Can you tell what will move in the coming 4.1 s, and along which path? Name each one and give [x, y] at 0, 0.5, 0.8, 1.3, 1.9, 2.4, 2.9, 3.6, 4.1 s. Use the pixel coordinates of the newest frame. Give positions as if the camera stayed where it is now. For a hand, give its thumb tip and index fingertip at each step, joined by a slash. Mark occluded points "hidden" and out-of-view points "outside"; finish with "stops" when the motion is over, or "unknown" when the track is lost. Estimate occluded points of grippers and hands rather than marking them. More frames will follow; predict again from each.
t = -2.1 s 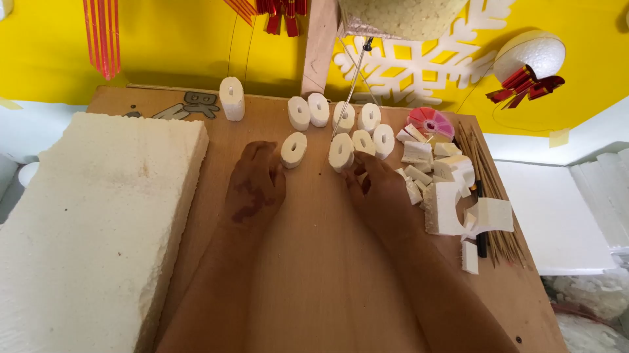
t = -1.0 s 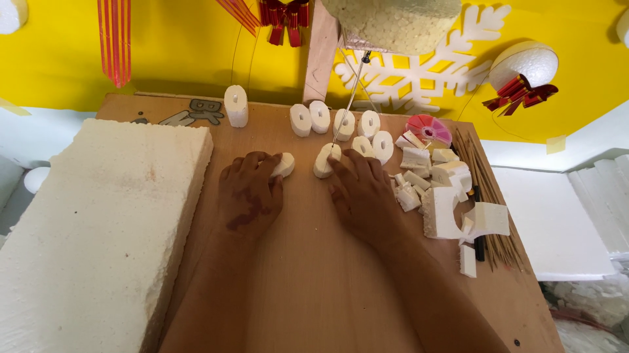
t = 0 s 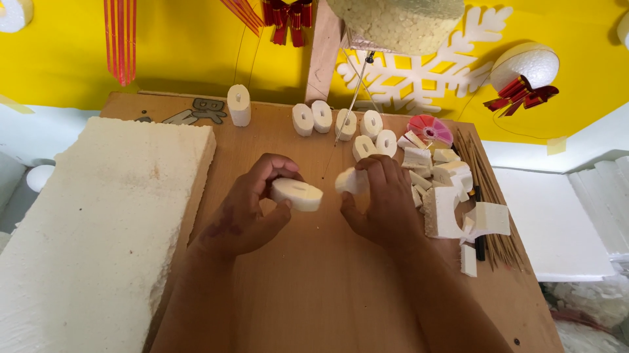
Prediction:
white foam oval ring: [296, 194] [313, 201] [316, 196] [324, 197] [327, 205] [324, 199] [322, 201] [322, 212] [322, 211]
white foam oval ring: [351, 181] [346, 218] [350, 224] [356, 205] [362, 204] [342, 196] [339, 201] [334, 220] [337, 221]
left hand: [287, 203]/[296, 171] [305, 210]/[305, 181] [306, 197]/[320, 180] [316, 196]/[327, 194] [335, 224]/[333, 194] [329, 213]/[335, 193] [331, 210]/[335, 188] [330, 227]/[337, 202] [329, 230]/[332, 206]
right hand: [343, 196]/[358, 172] [336, 230]/[351, 202] [346, 226]/[352, 212] [366, 202]/[361, 180] [375, 191]/[353, 170] [358, 203]/[359, 184] [346, 208]/[344, 178] [343, 206]/[338, 194] [359, 191]/[355, 195]

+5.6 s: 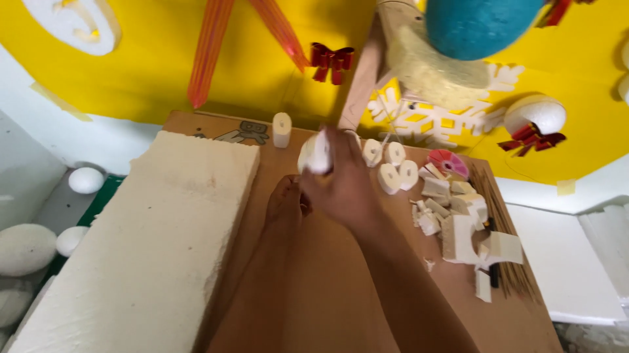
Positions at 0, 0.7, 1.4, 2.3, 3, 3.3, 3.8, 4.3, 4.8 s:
white foam oval ring: [307, 157] [302, 144] [302, 144] [300, 145] [304, 145] [309, 146] [318, 147] stops
white foam oval ring: [320, 153] [319, 134] [324, 140] [306, 133] [311, 133] [316, 132] stops
white foam oval ring: [408, 175] [408, 175] [408, 175] [408, 175] [408, 175] [408, 175] [408, 175] [417, 172] [428, 170]
left hand: [297, 182]/[307, 185] [289, 180]/[293, 182] [290, 179]/[294, 179] [290, 178]/[294, 178] [290, 177]/[293, 178] [287, 177]/[292, 178] [300, 175]/[304, 177] [312, 176]/[318, 179] [309, 176]/[315, 179]
right hand: [311, 172]/[325, 125] [312, 150]/[317, 115] [327, 155]/[331, 135] [297, 156]/[310, 105] [302, 154]/[318, 102] [286, 162]/[299, 141] [427, 223]/[422, 205] [409, 197]/[398, 167] [432, 187]/[431, 148]

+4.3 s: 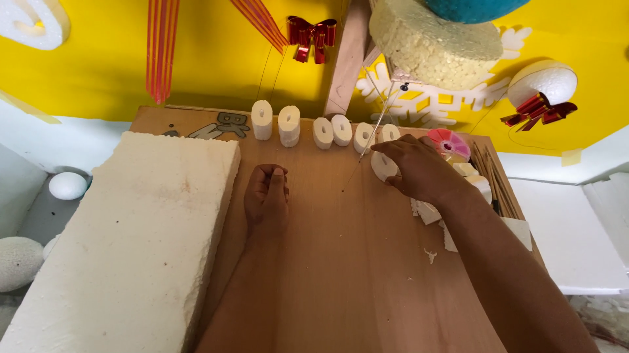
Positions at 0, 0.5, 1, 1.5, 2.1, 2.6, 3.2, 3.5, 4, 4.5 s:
white foam oval ring: [383, 167] [383, 167] [383, 167] [374, 180] stops
white foam oval ring: [405, 155] [410, 150] [408, 153] [381, 167] stops
white foam oval ring: [389, 134] [389, 134] [389, 134] [389, 134] [389, 134] [389, 134] [377, 123] [365, 127] [366, 128] [370, 126]
right hand: [391, 182]/[377, 150] [414, 170]/[411, 126] [403, 179]/[407, 125] [379, 192]/[373, 141] [376, 196]/[372, 144] [409, 146]/[404, 111] [374, 141]/[378, 111] [360, 145]/[363, 110] [362, 145]/[366, 108] [386, 138]/[389, 97]

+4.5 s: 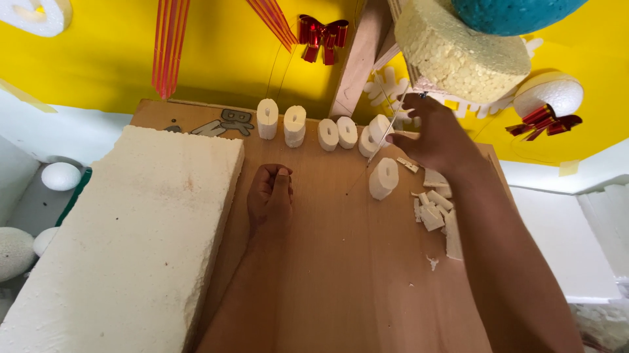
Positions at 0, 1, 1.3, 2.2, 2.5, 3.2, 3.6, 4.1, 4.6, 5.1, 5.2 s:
white foam oval ring: [380, 188] [380, 188] [380, 188] [380, 188] [380, 188] [380, 188] [389, 178] [390, 143] [391, 145] hidden hidden
white foam oval ring: [386, 174] [386, 174] [386, 174] [386, 174] [386, 174] [386, 174] [396, 163] [396, 129] [386, 132] stops
white foam oval ring: [380, 129] [391, 132] [400, 125] [372, 132] stops
right hand: [398, 143]/[403, 102] [399, 142]/[408, 123] [404, 138]/[410, 123] [383, 141]/[380, 110] [374, 145]/[373, 117] [388, 210]/[406, 143] [393, 193]/[409, 141] [389, 156]/[404, 110] [393, 132]/[389, 121] [349, 147]/[347, 121] [348, 147]/[346, 119]

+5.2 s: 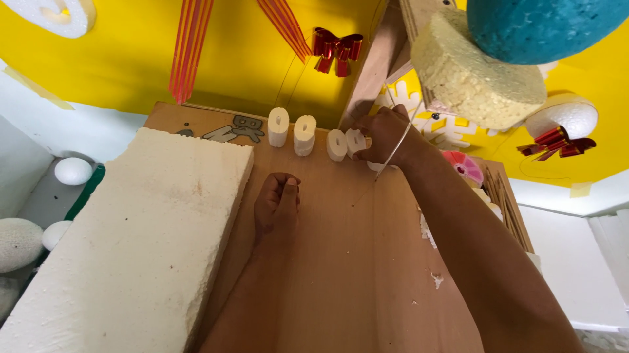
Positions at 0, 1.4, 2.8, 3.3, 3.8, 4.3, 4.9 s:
white foam oval ring: [383, 147] [383, 147] [383, 147] [383, 147] [371, 144] [363, 142] [359, 141]
white foam oval ring: [376, 165] [376, 165] [376, 165] [376, 162] [365, 158] [358, 158] [352, 156]
white foam oval ring: [356, 143] [338, 137] [325, 135] stops
white foam oval ring: [337, 145] [336, 153] [322, 151] stops
right hand: [356, 159]/[355, 131] [353, 154]/[355, 138] [364, 148]/[363, 137] [390, 172]/[381, 127] [371, 167]/[370, 122] [365, 166]/[360, 129] [364, 164]/[365, 127]

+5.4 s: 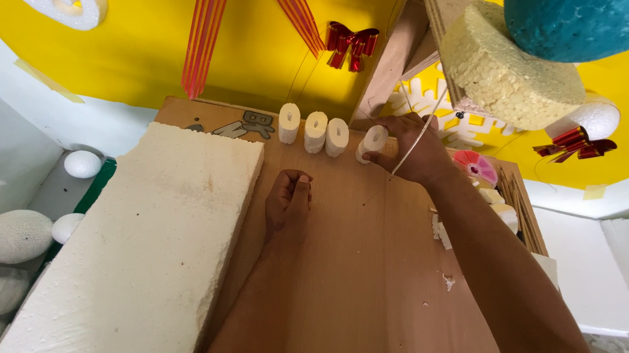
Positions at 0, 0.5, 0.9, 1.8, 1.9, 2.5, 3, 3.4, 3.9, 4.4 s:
white foam oval ring: hidden hidden hidden [409, 157] [409, 157] [410, 159] [401, 154] [385, 150] [377, 151] [376, 151]
white foam oval ring: hidden hidden hidden [417, 141] [418, 142] [419, 143] [409, 139] [393, 135] [383, 136] [381, 136]
white foam oval ring: [374, 139] [373, 141] [370, 138] [360, 133] stops
right hand: [369, 157]/[376, 121] [367, 157]/[380, 130] [363, 161]/[376, 118] [405, 147]/[408, 109] [413, 158]/[416, 112] [412, 172]/[426, 115] [401, 169]/[415, 116] [384, 164]/[403, 105] [381, 165]/[402, 104] [446, 242]/[440, 237]

